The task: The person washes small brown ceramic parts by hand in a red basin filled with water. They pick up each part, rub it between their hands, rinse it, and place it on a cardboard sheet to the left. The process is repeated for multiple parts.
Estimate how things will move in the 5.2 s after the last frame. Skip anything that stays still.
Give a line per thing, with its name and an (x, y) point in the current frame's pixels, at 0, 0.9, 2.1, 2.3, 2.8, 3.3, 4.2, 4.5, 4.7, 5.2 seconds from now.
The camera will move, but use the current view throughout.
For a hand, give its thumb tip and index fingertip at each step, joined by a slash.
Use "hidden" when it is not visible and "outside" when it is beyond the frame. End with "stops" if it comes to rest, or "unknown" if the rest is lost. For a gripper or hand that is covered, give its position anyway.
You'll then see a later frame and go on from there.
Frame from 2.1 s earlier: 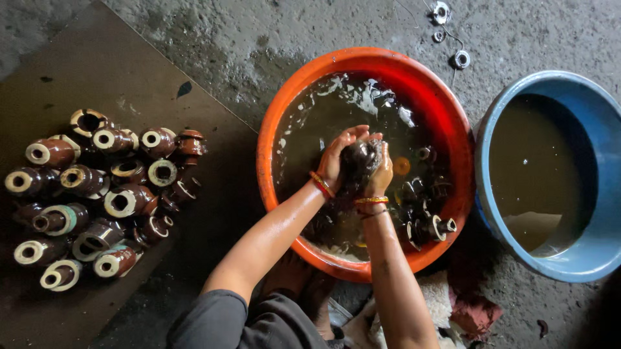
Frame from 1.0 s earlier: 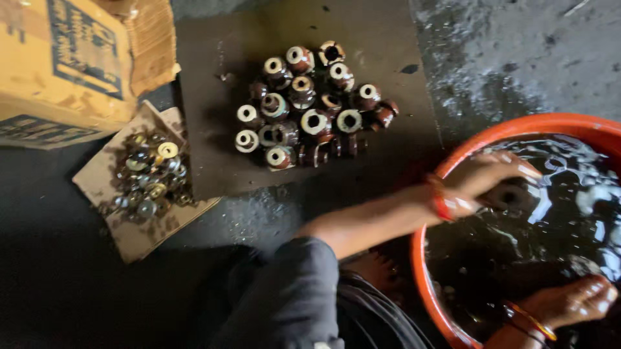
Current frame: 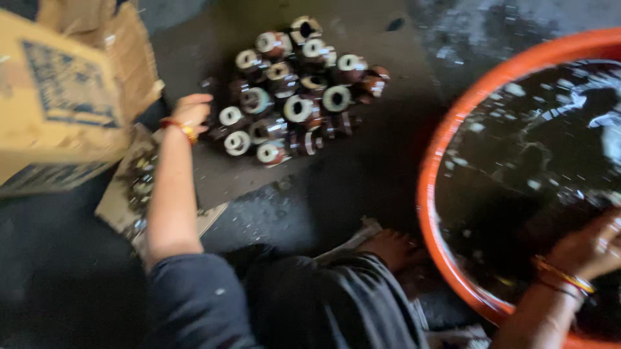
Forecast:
left hand: (210, 111)/(214, 99) (543, 261)/(562, 254) outside outside outside outside outside outside outside outside

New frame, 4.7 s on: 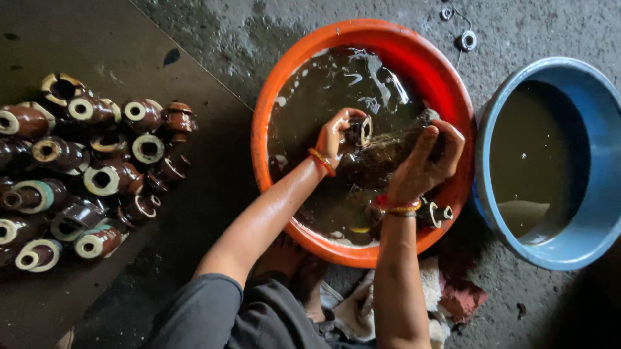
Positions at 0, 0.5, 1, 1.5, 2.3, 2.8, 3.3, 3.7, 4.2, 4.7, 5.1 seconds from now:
brown ceramic insulator with wide broken rim: (358, 132) (345, 135) (342, 154) (354, 153) (355, 150) (367, 151) (363, 153) (361, 146) (343, 139) (351, 151) (363, 157)
dark fibrous scrubbing rag: (408, 141) (392, 142) (379, 144) (367, 145) (376, 150) (373, 157) (369, 159) (352, 178) hidden hidden hidden
left hand: (345, 120)/(360, 117) (329, 106)/(352, 121) (351, 133)/(361, 141) (352, 135)/(362, 143) (347, 124)/(358, 132) (361, 137)/(359, 150) (364, 135)/(361, 149) (349, 131)/(357, 140) (348, 131)/(345, 125) (350, 134)/(362, 140) (357, 145)/(365, 143)
right hand: (429, 128)/(430, 128) (362, 140)/(367, 130) (343, 151)/(353, 155) (359, 141)/(367, 149) (380, 161)/(380, 139) (360, 163)/(368, 149) (365, 165)/(377, 150) (362, 152)/(357, 153) (362, 168)/(373, 140) (358, 159)/(361, 143) (397, 135)/(386, 146)

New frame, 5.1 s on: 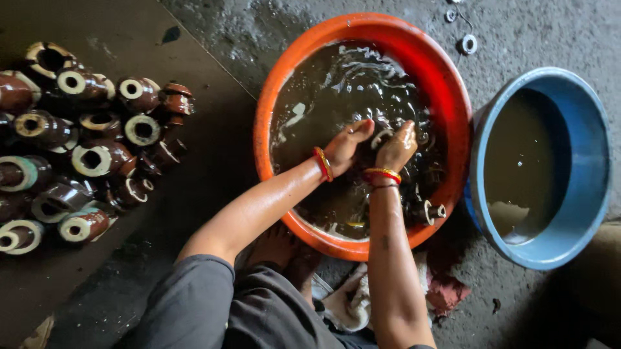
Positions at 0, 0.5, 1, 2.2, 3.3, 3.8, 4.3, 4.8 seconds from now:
brown ceramic insulator with wide broken rim: (375, 139) (373, 143) (392, 103) (119, 98) stops
brown ceramic insulator with narrow neck: hidden hidden hidden hidden hidden (339, 103) (351, 135) (363, 119)
dark fibrous scrubbing rag: hidden (363, 168) (385, 156) (386, 153) (380, 142) (369, 121) (362, 140) (384, 133)
left hand: (371, 125)/(378, 124) (370, 124)/(379, 132) (380, 83)/(395, 87) (259, 76)/(249, 78) (344, 71)/(354, 30) (334, 82)/(345, 88) (362, 116)/(356, 127) (369, 97)/(365, 111)
right hand: (411, 117)/(398, 129) (403, 118)/(397, 123) (411, 145)/(409, 136) (422, 150)/(421, 143) (388, 133)/(393, 131) (372, 122)/(383, 112) (355, 145)/(352, 140) (379, 118)/(378, 120)

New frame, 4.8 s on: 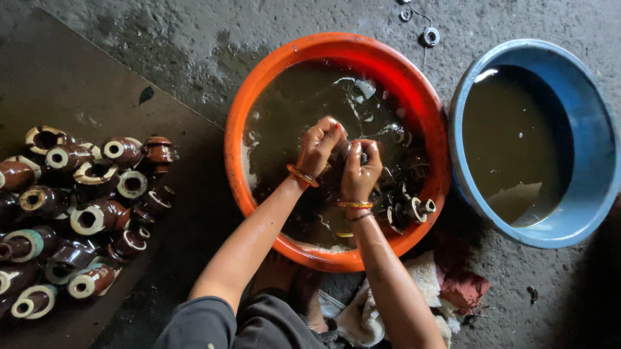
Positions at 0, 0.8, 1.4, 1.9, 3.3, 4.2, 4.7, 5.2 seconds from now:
brown ceramic insulator with narrow neck: (337, 147) (330, 153) (319, 134) (331, 139) (321, 135) (337, 153) (335, 140) (326, 120)
dark fibrous scrubbing rag: (361, 157) (340, 160) (358, 133) (358, 139) (355, 149) (355, 153) (355, 156) (345, 153)
left hand: (337, 125)/(338, 139) (340, 122)/(340, 138) (303, 112)/(323, 118) (314, 120)/(324, 130) (312, 113)/(322, 127) (338, 130)/(339, 140) (330, 120)/(340, 129) (331, 126)/(327, 106)
right hand: (352, 142)/(352, 145) (334, 160)/(333, 153) (365, 131)/(363, 124) (359, 137)/(350, 125) (355, 144)/(363, 141) (332, 152)/(334, 148) (368, 127)/(361, 130) (364, 121)/(378, 114)

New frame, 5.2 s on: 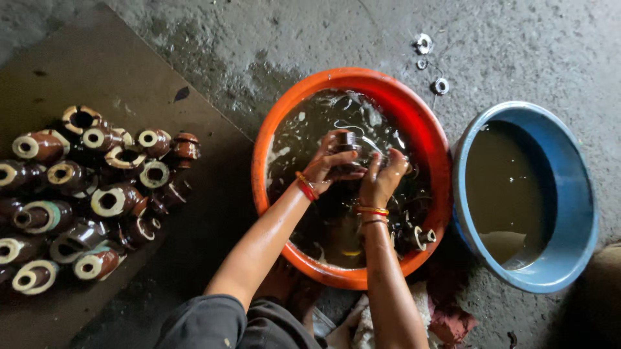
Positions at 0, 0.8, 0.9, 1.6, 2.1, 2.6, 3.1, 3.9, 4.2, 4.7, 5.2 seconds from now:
brown ceramic insulator with narrow neck: (344, 147) (342, 159) (344, 165) (342, 167) (352, 158) (350, 163) (334, 157) (335, 165) (340, 165) stops
dark fibrous scrubbing rag: (355, 180) (340, 172) (340, 179) (336, 179) (356, 174) (371, 156) (367, 159) (359, 164) (370, 162) (371, 163) (353, 186)
left hand: (349, 154)/(347, 135) (341, 145)/(346, 143) (343, 149)/(351, 143) (349, 147)/(360, 151) (349, 148)/(358, 134) (346, 147)/(361, 139) (325, 137)/(352, 131) (332, 147)/(351, 150) (331, 147)/(358, 150) (326, 145)/(355, 149) (326, 144)/(341, 147)
right hand: (376, 154)/(390, 150) (337, 189)/(338, 173) (333, 181)/(339, 165) (337, 177)/(348, 162) (365, 151)/(360, 145) (371, 151)/(367, 147) (353, 171)/(360, 154) (357, 152)/(354, 150) (366, 153)/(355, 155) (373, 155)/(372, 150) (363, 166)/(364, 150)

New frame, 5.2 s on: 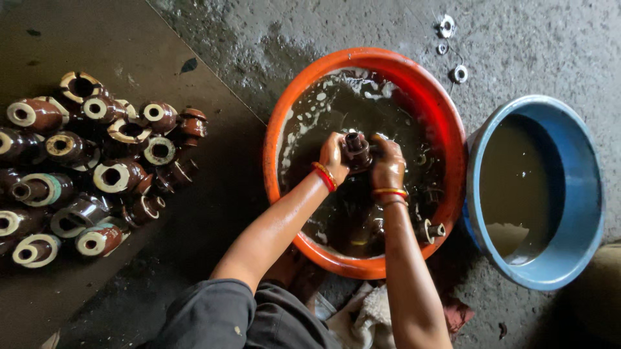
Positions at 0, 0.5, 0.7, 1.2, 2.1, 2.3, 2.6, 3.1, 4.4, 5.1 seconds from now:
brown ceramic insulator with narrow neck: (356, 150) (360, 155) (364, 163) (386, 172) (23, 125) outside outside outside stops
small dark ceramic insulator: hidden hidden hidden hidden hidden hidden hidden hidden (425, 190) (334, 138)
dark fibrous scrubbing rag: (367, 174) (368, 165) hidden hidden hidden hidden hidden (391, 184) hidden (366, 144)
left hand: (343, 130)/(358, 133) (358, 133)/(366, 148) (370, 142)/(370, 151) (402, 178)/(407, 171) (8, 104)/(20, 102) outside outside outside (419, 199)/(425, 177) (339, 136)/(320, 130)
right hand: (379, 154)/(381, 138) (367, 172)/(366, 160) (367, 165)/(372, 164) (399, 163)/(392, 163) (393, 159)/(396, 159) (386, 163)/(389, 163) (382, 167)/(385, 168) (417, 172)/(412, 174) (341, 180)/(348, 178) (356, 156)/(370, 143)

